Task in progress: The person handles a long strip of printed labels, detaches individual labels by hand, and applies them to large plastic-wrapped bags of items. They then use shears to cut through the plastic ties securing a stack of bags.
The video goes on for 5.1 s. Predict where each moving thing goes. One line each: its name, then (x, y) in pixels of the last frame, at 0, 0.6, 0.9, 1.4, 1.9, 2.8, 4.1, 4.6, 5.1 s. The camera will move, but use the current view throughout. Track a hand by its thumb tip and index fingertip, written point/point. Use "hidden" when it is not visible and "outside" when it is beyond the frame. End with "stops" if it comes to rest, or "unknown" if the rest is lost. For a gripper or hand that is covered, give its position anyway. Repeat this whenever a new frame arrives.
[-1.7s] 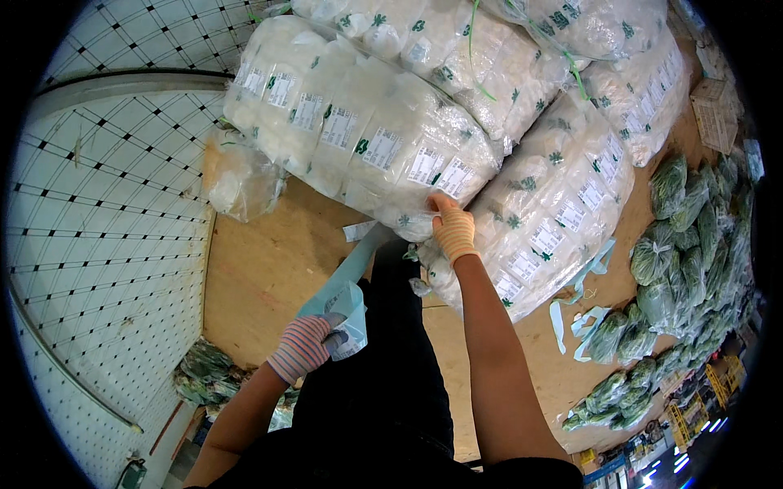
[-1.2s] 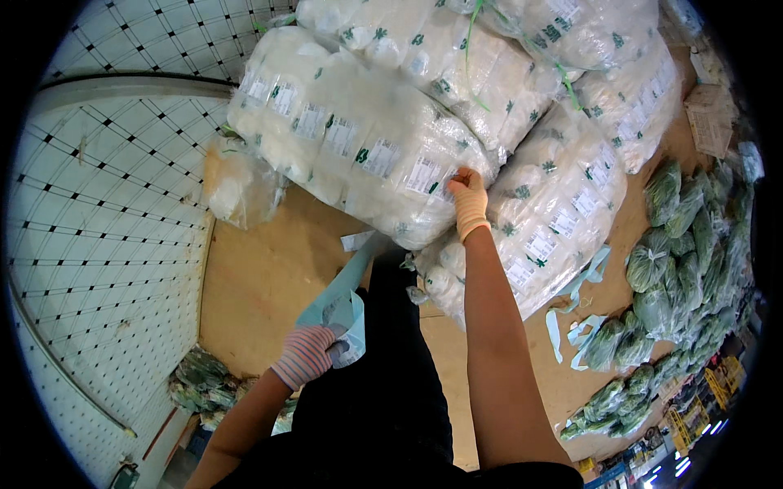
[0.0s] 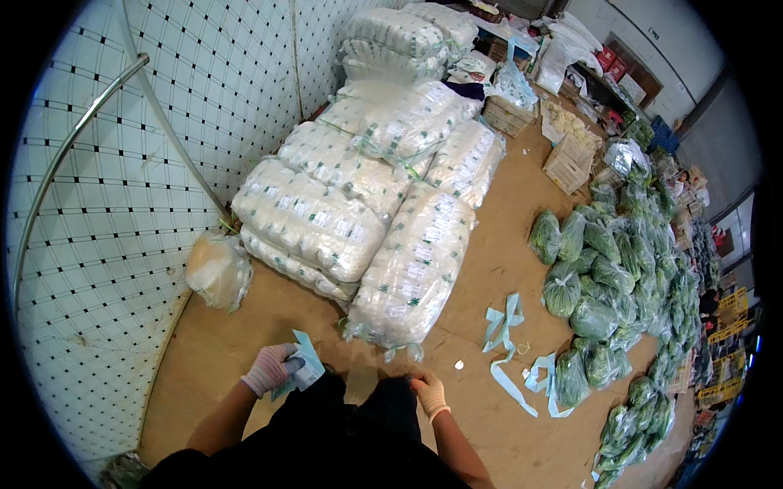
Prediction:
long strip of printed labels on blue backing: (302, 366) (525, 390) (529, 364) (552, 291) (544, 242) (534, 164) (531, 129) (547, 214) (460, 198)
left hand: (304, 364)/(299, 359) (535, 382)/(534, 372) (540, 358)/(536, 352) (559, 282)/(553, 280) (550, 234)/(543, 235) (532, 155)/(526, 158) (523, 123)/(515, 126) (536, 211)/(532, 219) (430, 181)/(410, 185)
right hand: (413, 382)/(414, 377) (525, 418)/(522, 415) (529, 403)/(525, 399) (558, 337)/(555, 334) (548, 299)/(545, 298) (552, 184)/(548, 185) (529, 131)/(526, 133) (512, 129)/(509, 132) (466, 120)/(463, 118)

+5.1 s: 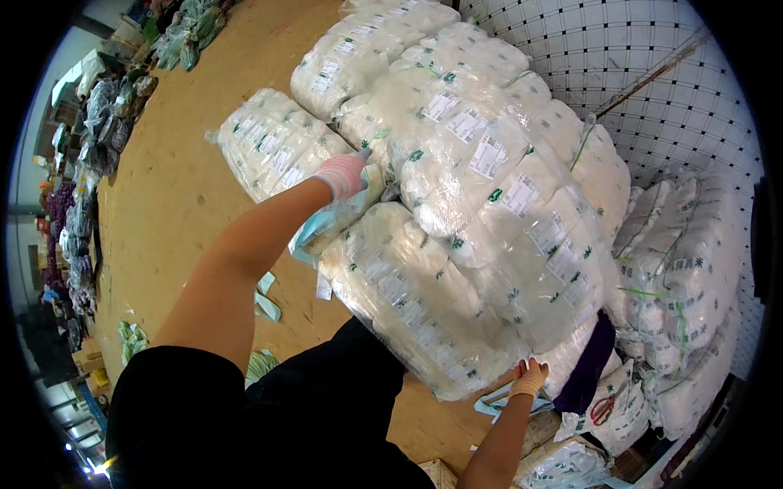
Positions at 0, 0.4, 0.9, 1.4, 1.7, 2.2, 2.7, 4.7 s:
long strip of printed labels on blue backing: (321, 226) (334, 200) (330, 194) (330, 243) (324, 238) (313, 248) (317, 232) (256, 391)
large plastic-wrapped bag with labels: (502, 202) (496, 209) (504, 218) (482, 225) (480, 222) (474, 233) (458, 244) (460, 256)
left hand: (362, 184)/(367, 154) (374, 148)/(377, 133) (383, 152)/(377, 150) (354, 196)/(355, 199) (336, 192)/(337, 194) (327, 198)/(329, 198) (325, 174)/(324, 172) (228, 393)/(218, 391)
right hand: (530, 359)/(540, 358) (520, 350)/(529, 347) (536, 366)/(533, 370) outside/(500, 488) (515, 393)/(525, 390) (520, 367)/(520, 365) (458, 417)/(460, 421) (590, 407)/(602, 406)

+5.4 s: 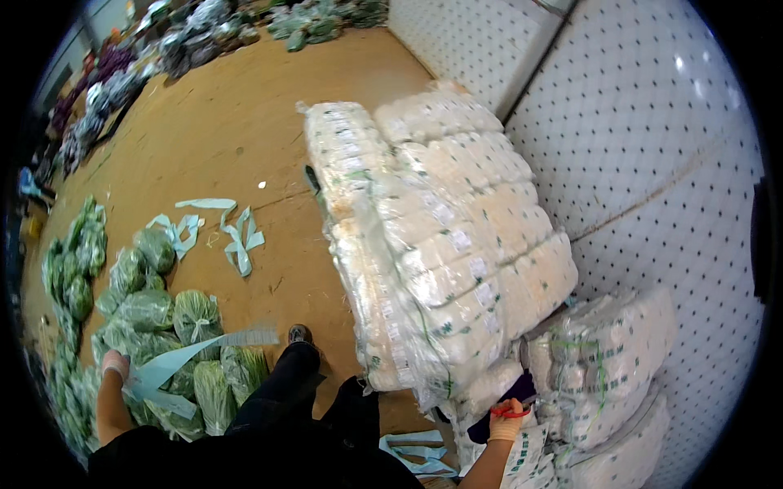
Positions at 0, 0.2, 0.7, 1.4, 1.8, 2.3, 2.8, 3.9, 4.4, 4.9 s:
long strip of printed labels on blue backing: (153, 377) (165, 380) (165, 322) (175, 213) (166, 140) (257, 47) (319, 34) (436, 39) (490, 62) (546, 94)
red-handled shears: (514, 410) (500, 363) (368, 275) (336, 113) (312, 111) (313, 89) (386, 51) (456, 69) (513, 139) (537, 174)
left hand: (126, 362)/(119, 363) (138, 346)/(135, 350) (149, 292)/(150, 296) (163, 197)/(159, 204) (174, 120)/(170, 124) (269, 42)/(266, 43) (334, 28)/(331, 28) (443, 39)/(442, 40) (482, 62)/(480, 61) (546, 91)/(544, 87)
right hand: (514, 401)/(513, 409) (501, 355)/(506, 355) (368, 268)/(373, 279) (333, 119)/(340, 124) (318, 127)/(322, 136) (322, 118)/(322, 128) (390, 83)/(388, 91) (451, 111)/(443, 111) (502, 178)/(497, 175) (513, 195)/(509, 194)

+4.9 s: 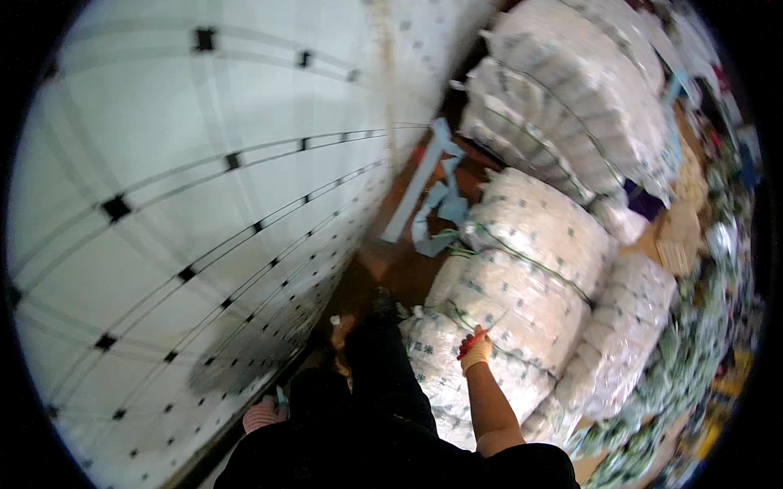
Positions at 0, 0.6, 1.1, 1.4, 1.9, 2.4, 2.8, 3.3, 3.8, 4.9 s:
long strip of printed labels on blue backing: (281, 399) (444, 255) (525, 218) (517, 255) (503, 309) (478, 301) (475, 316) (476, 303) (467, 317) (516, 328)
red-handled shears: (476, 339) (443, 414) (429, 390) (382, 381) (376, 376) (399, 366) (413, 359) (416, 349) (453, 358) (473, 381)
large plastic-wrapped bag with green logos: (459, 373) (459, 373) (459, 373) (459, 373) (459, 373) (459, 373) (459, 373) (459, 373) (459, 373) (488, 381)
left hand: (282, 406)/(271, 409) (465, 249)/(455, 231) (550, 214)/(551, 203) (598, 283)/(598, 276) (519, 320)/(518, 317) (484, 314)/(483, 314) (476, 332)/(478, 328) (475, 321)/(478, 317) (466, 338)/(467, 336) (485, 372)/(484, 359)
right hand: (479, 328)/(475, 330) (460, 412)/(449, 409) (440, 387)/(431, 384) (396, 375)/(396, 372) (385, 378)/(383, 375) (396, 368)/(401, 369) (409, 361)/(414, 366) (414, 348)/(418, 354) (454, 352)/(453, 361) (483, 374)/(473, 368)

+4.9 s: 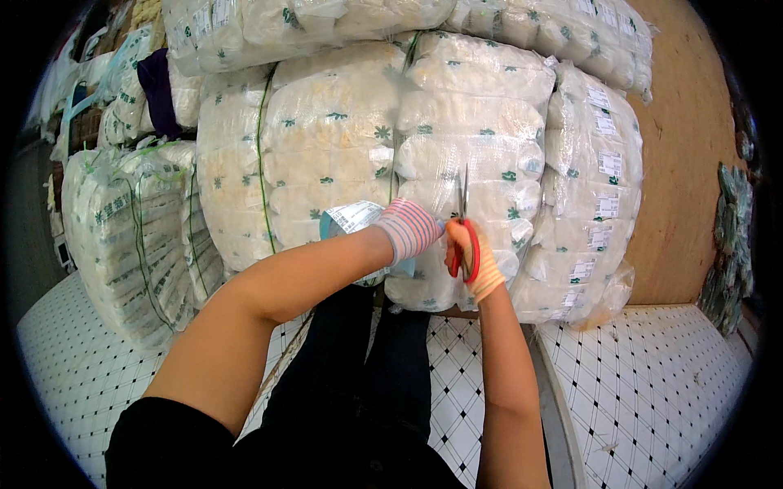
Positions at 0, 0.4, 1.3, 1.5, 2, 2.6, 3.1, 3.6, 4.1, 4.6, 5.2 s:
long strip of printed labels on blue backing: (351, 220) (355, 165) (368, 158) (374, 154) (378, 135) (381, 132) (382, 130) (383, 137) (336, 144) (342, 269) (348, 268)
red-handled shears: (464, 230) (462, 221) (478, 158) (473, 154) (480, 124) (485, 94) (492, 80) (496, 72) (532, 179) (499, 240) (461, 268)
large plastic-wrapped bag with green logos: (471, 171) (465, 171) (469, 160) (471, 160) (463, 156) (461, 155) (463, 149) (467, 149) (474, 158) (469, 170) (469, 185)
left hand: (438, 231)/(422, 231) (432, 171)/(428, 170) (454, 102)/(435, 97) (454, 92)/(441, 89) (459, 73)/(438, 64) (467, 53)/(439, 53) (468, 44)/(437, 48) (469, 50)/(438, 48) (414, 165)/(409, 167) (423, 293)/(423, 288) (430, 289)/(427, 285)
right hand: (445, 228)/(444, 234) (445, 217)/(448, 227) (478, 140)/(466, 152) (470, 139)/(459, 151) (486, 105)/(467, 120) (497, 70)/(470, 87) (504, 52)/(477, 76) (500, 43)/(474, 68) (517, 185)/(523, 177) (513, 246)/(506, 230) (473, 266)/(475, 265)

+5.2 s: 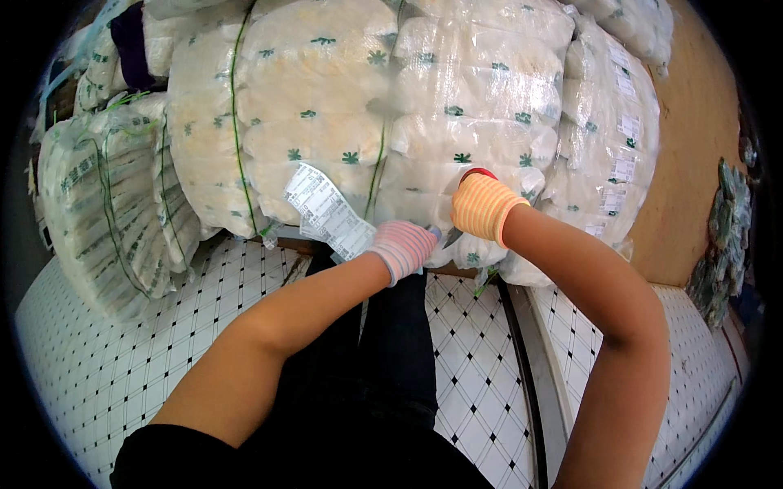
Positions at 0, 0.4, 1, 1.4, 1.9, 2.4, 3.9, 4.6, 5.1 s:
long strip of printed labels on blue backing: (333, 218) (336, 225) (337, 228) (340, 245) (338, 242) (301, 235) (215, 315) (231, 313) (230, 323)
red-handled shears: (462, 220) (460, 231) (501, 221) (489, 251) (459, 257) (466, 284) (501, 226) (531, 227) (427, 88)
left hand: (426, 243)/(422, 238) (436, 246)/(423, 248) (426, 255)/(420, 252) (413, 272)/(412, 269) (410, 276)/(413, 268) (354, 254)/(358, 251) (178, 331)/(170, 320) (195, 327)/(190, 321) (194, 341)/(190, 336)
right hand: (476, 219)/(479, 218) (487, 232)/(484, 228) (486, 257)/(488, 257) (492, 265)/(492, 248) (475, 268)/(474, 263) (473, 299)/(481, 282) (490, 222)/(503, 213) (522, 218)/(540, 208) (420, 93)/(437, 87)

